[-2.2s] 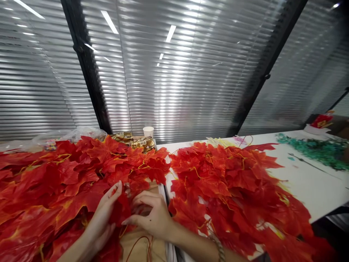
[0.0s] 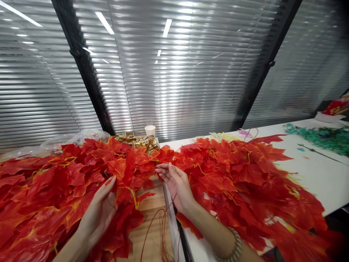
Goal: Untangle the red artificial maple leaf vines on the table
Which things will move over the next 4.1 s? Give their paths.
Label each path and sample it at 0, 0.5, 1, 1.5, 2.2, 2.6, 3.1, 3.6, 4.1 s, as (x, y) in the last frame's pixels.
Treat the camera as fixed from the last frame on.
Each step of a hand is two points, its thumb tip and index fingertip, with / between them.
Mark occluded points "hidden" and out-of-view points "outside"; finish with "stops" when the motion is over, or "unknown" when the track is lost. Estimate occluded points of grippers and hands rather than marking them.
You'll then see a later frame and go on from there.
red artificial maple leaf vine: (134, 178) (132, 179) (132, 179) (136, 182) (137, 191) (134, 187) (134, 183) (136, 182) (136, 179)
left hand: (117, 183)/(117, 176) (117, 184)/(121, 175) (128, 188)/(111, 201) (119, 187)/(116, 184) unknown
right hand: (169, 165)/(162, 166) (165, 169)/(156, 172) (143, 198)/(133, 203) (142, 199)/(135, 206) (146, 191)/(140, 199) (158, 179)/(149, 177) (162, 171)/(154, 174) (157, 178)/(150, 181) (165, 170)/(156, 175)

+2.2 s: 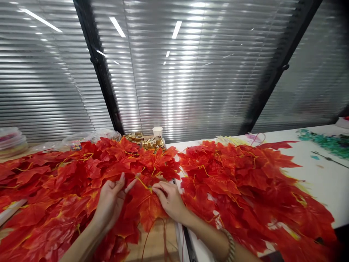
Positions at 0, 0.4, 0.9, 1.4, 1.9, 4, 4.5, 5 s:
red artificial maple leaf vine: (146, 186) (144, 182) (144, 178) (146, 178) (146, 175) (147, 183) (151, 179) (145, 177)
right hand: (155, 187)/(149, 193) (165, 176)/(157, 174) (169, 170)/(162, 172) (164, 175)/(159, 178) (173, 168)/(164, 172) (164, 181)/(158, 178) (156, 191)/(146, 182) (166, 173)/(162, 169)

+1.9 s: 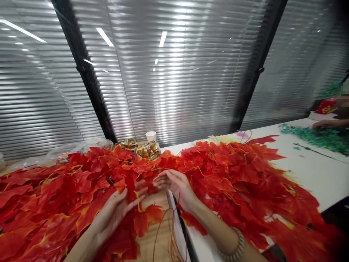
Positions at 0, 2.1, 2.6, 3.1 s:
red artificial maple leaf vine: (141, 182) (143, 191) (146, 186) (140, 185)
right hand: (168, 172)/(159, 177) (160, 187)/(154, 184) (153, 198)/(141, 189) (161, 178)/(158, 174)

